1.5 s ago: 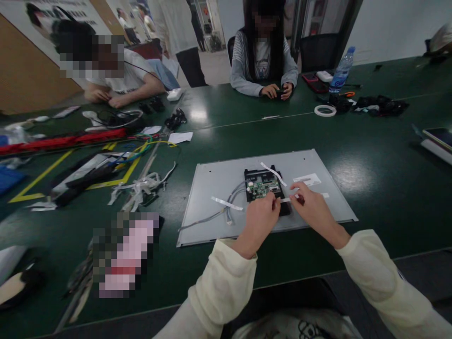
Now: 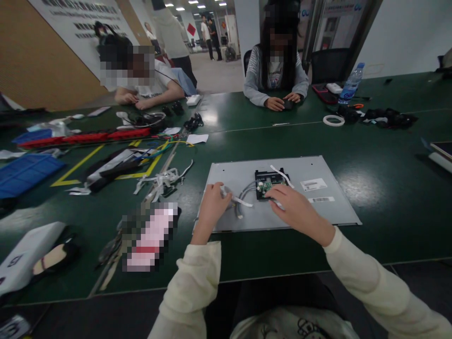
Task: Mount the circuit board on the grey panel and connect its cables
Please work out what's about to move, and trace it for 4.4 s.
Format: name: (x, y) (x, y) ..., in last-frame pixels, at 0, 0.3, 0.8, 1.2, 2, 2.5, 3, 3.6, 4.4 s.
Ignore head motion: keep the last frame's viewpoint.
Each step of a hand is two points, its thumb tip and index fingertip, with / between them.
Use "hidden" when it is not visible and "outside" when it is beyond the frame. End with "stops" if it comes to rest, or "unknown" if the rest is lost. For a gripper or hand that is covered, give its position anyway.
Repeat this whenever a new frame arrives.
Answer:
white tape strip: (237, 199) (235, 198) (237, 191) (237, 185) (235, 190) (234, 194) (233, 190) (236, 194) (237, 199)
left hand: (229, 193)/(225, 185) (227, 193)/(228, 189) (230, 185)/(227, 183) (234, 202)/(227, 188) (228, 210)/(232, 197) (231, 208)/(237, 199) (232, 209)/(240, 195) (237, 200)/(235, 189) (226, 200)/(222, 192)
right hand: (273, 203)/(265, 197) (246, 202)/(241, 198) (244, 200)/(237, 191) (247, 194)/(242, 184) (242, 198)/(241, 190) (240, 202)/(234, 199) (239, 206)/(231, 204) (243, 208)/(238, 212) (278, 231)/(267, 209)

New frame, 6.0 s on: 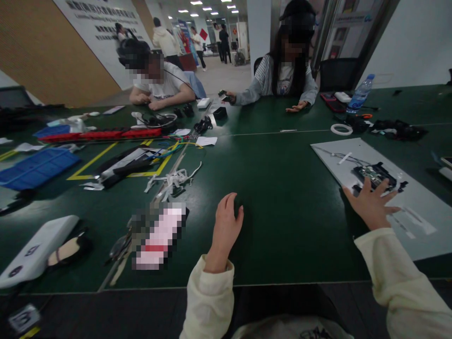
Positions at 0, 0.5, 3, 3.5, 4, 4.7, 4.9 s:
grey metal panel: (385, 191) (387, 186) (357, 162) stops
circuit board in black bracket with grey cables: (374, 177) (380, 172) hidden hidden (387, 145) (301, 174) (301, 174)
white tape strip: (345, 158) (350, 154) (349, 148) (349, 148) (316, 161) (275, 176) (271, 175)
left hand: (241, 207)/(238, 194) (242, 208)/(242, 195) (293, 201)/(295, 190) (292, 201)/(295, 189) (292, 202)/(295, 189) (265, 174)/(264, 162) (274, 186)/(272, 170)

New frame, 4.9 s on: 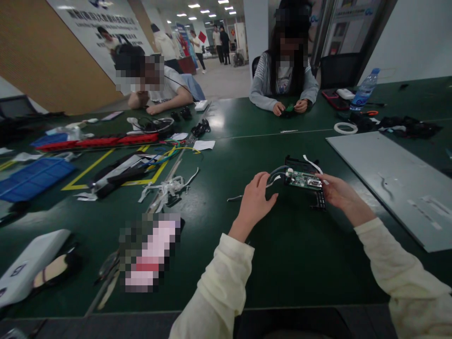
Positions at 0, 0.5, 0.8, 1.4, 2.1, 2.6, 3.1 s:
circuit board in black bracket with grey cables: (304, 179) (303, 179) (303, 180) (294, 187) (285, 193) stops
white tape strip: hidden hidden hidden hidden (390, 188) (390, 188) (396, 176)
white tape strip: (273, 183) (262, 183) (263, 185) (253, 188) (245, 201) stops
left hand: (276, 194)/(273, 177) (266, 182)/(266, 182) (266, 185)/(264, 180) (256, 186)/(249, 174) (292, 210)/(293, 192) stops
right hand: (316, 177)/(313, 175) (314, 178)/(312, 176) (314, 178)/(312, 176) (305, 184)/(304, 180) (301, 185)/(302, 174) unknown

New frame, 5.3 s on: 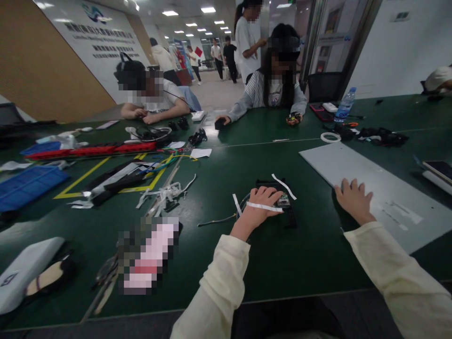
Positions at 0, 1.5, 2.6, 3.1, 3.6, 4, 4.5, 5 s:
grey metal panel: (371, 190) (287, 211) (284, 209) stops
white tape strip: (264, 207) (267, 205) (273, 203) (273, 205) (273, 206) (273, 206) (275, 203) (277, 189)
left hand: (281, 211)/(283, 194) (284, 211)/(283, 195) (287, 209)/(288, 194) (287, 210)/(287, 195) (286, 209)/(287, 195) (287, 210)/(288, 195) (287, 206)/(288, 191) (286, 190)/(289, 182)
right hand: (337, 190)/(343, 181) (296, 256)/(283, 249) (300, 244)/(287, 239) unknown

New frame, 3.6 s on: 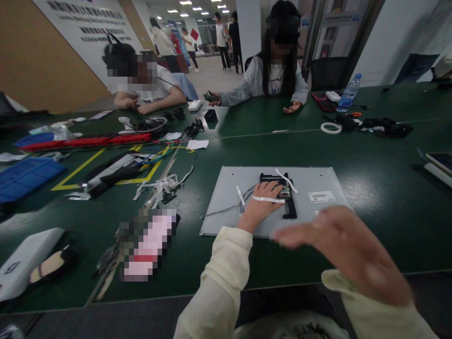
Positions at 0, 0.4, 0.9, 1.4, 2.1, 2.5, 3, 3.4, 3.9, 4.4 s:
white tape strip: (268, 200) (268, 199) (269, 196) (273, 183) (270, 182) (270, 182) (271, 183) (272, 184) (274, 185) (284, 191)
left hand: (282, 201)/(283, 188) (283, 202)/(284, 188) (283, 199)/(285, 183) (283, 183)/(285, 174) (281, 184)/(285, 174) (281, 184)/(284, 173) (281, 185)/(282, 174) (282, 185)/(283, 174) (282, 186)/(287, 179) (291, 188)/(294, 180)
right hand: (322, 239)/(303, 207) (308, 193)/(307, 181) (305, 190)/(303, 180) (298, 198)/(291, 186) (301, 195)/(296, 185) (301, 194)/(296, 186) (299, 199)/(290, 187) (303, 198)/(293, 190) (305, 198)/(295, 192) (309, 190)/(302, 187)

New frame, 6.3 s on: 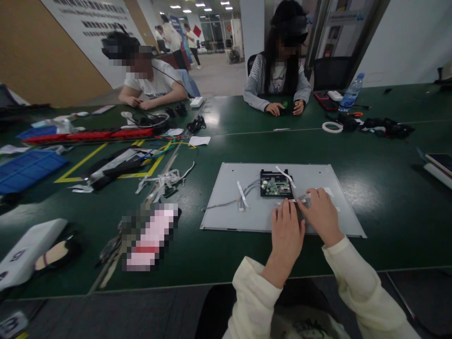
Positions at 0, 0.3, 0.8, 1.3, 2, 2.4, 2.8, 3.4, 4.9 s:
left hand: (302, 222)/(296, 203) (302, 222)/(296, 203) (303, 224)/(295, 204) (302, 225)/(293, 205) (305, 229)/(292, 205) (238, 212)/(239, 200) (215, 215)/(215, 206) (212, 214)/(215, 210) (241, 208)/(240, 198)
right hand: (301, 200)/(306, 195) (312, 199)/(312, 196) (314, 201)/(309, 194) (305, 204)/(301, 199) (309, 209)/(310, 192) (309, 209)/(312, 191) (310, 209)/(313, 191) (309, 209)/(313, 190) (250, 203)/(246, 201)

